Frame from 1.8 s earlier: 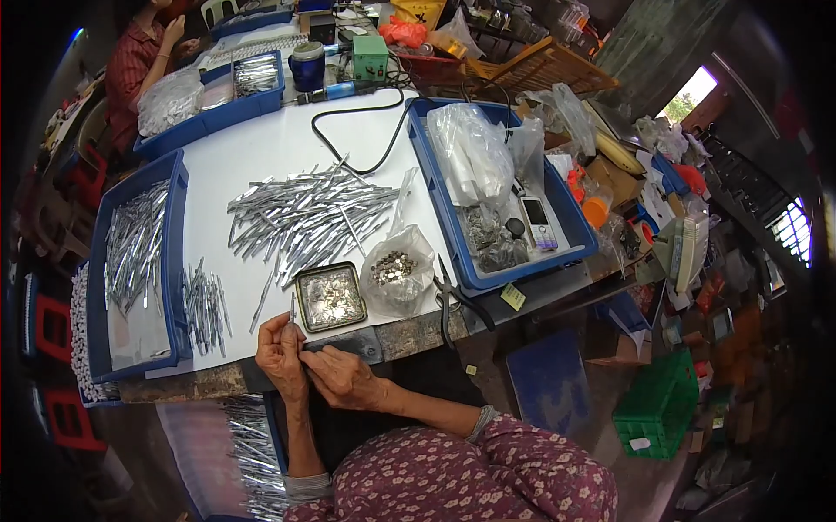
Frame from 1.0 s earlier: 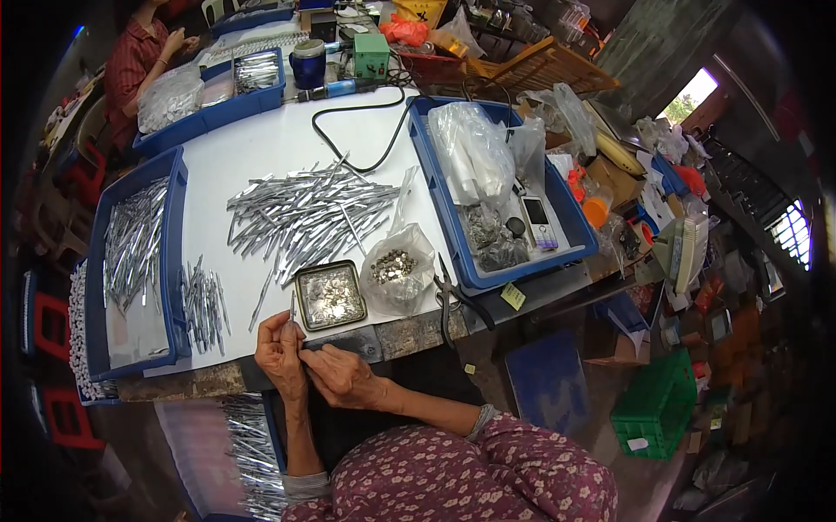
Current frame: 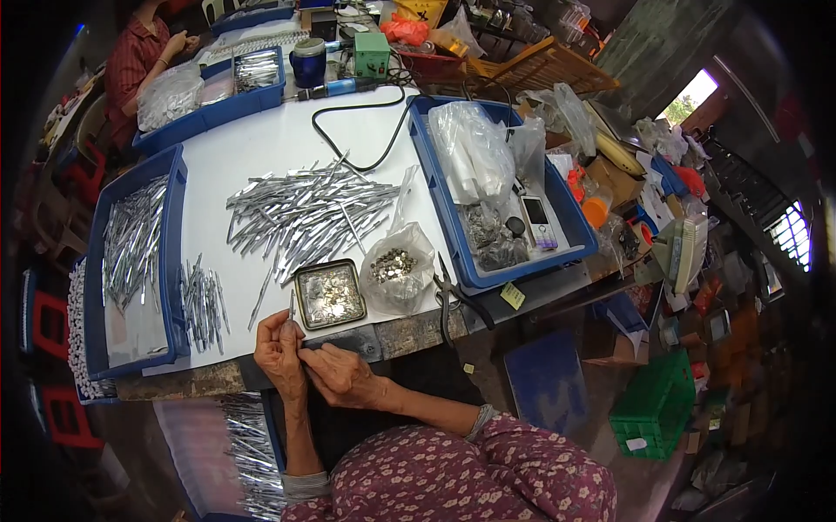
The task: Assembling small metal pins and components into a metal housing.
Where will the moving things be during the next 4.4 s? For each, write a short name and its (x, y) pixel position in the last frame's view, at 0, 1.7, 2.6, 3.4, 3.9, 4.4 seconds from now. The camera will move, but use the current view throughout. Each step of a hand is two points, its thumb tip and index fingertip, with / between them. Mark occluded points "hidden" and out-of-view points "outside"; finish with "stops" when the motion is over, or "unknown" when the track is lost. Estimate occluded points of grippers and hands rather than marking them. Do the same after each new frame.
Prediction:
slim silver metal housing: (291, 307) (290, 307) (291, 307) (290, 308) (267, 304) (267, 304)
left hand: (288, 323)/(287, 313) (289, 323)/(287, 315) (288, 323)/(287, 315) (288, 324)/(285, 313) (267, 320)/(266, 306) (267, 320)/(268, 309)

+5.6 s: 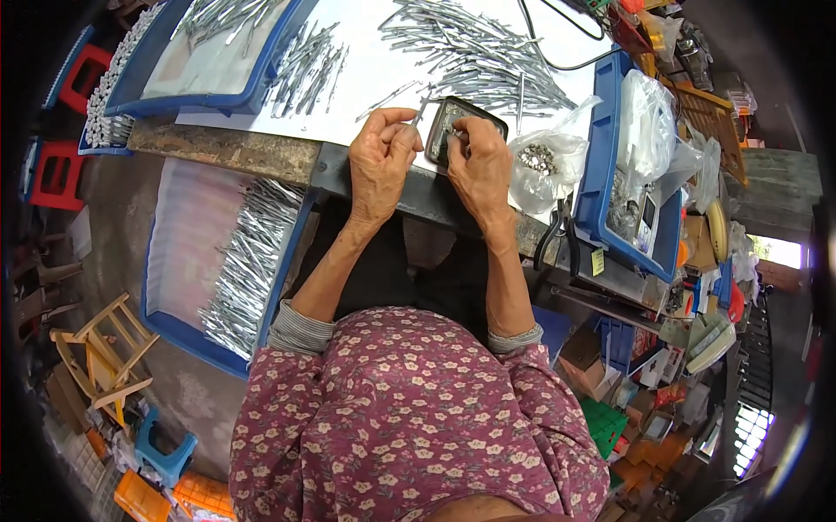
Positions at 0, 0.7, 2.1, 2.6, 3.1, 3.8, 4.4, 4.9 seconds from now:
slim silver metal housing: (381, 102) (381, 102) hidden (417, 80) (456, 111) (462, 109) stops
left hand: (415, 128)/(415, 116) (414, 133)/(419, 123) (383, 94)/(379, 92) (405, 86)/(405, 86) (451, 114)/(455, 106) (452, 109)/(460, 106) (454, 111)/(461, 105) (459, 116)/(466, 108)

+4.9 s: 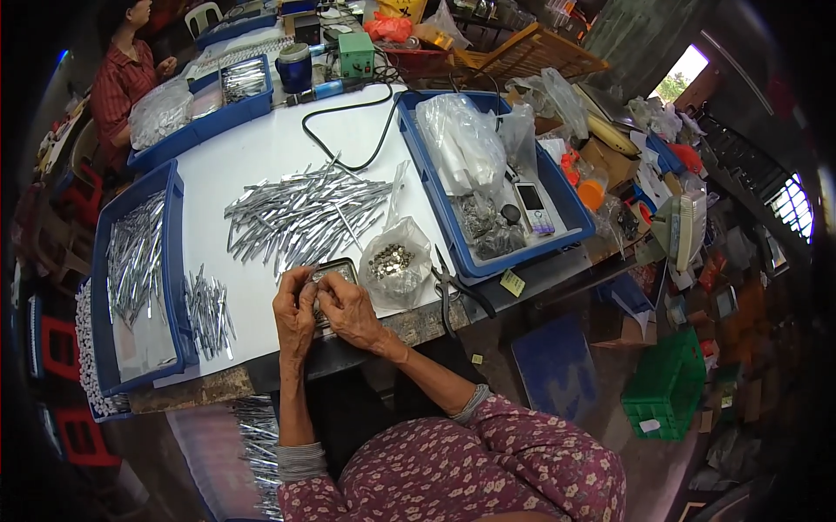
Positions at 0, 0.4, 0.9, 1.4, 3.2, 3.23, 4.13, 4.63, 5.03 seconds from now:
left hand: (309, 284)/(310, 273) (308, 284)/(307, 271) (305, 284)/(302, 273) (302, 290)/(304, 278) (312, 289)/(316, 283) stops

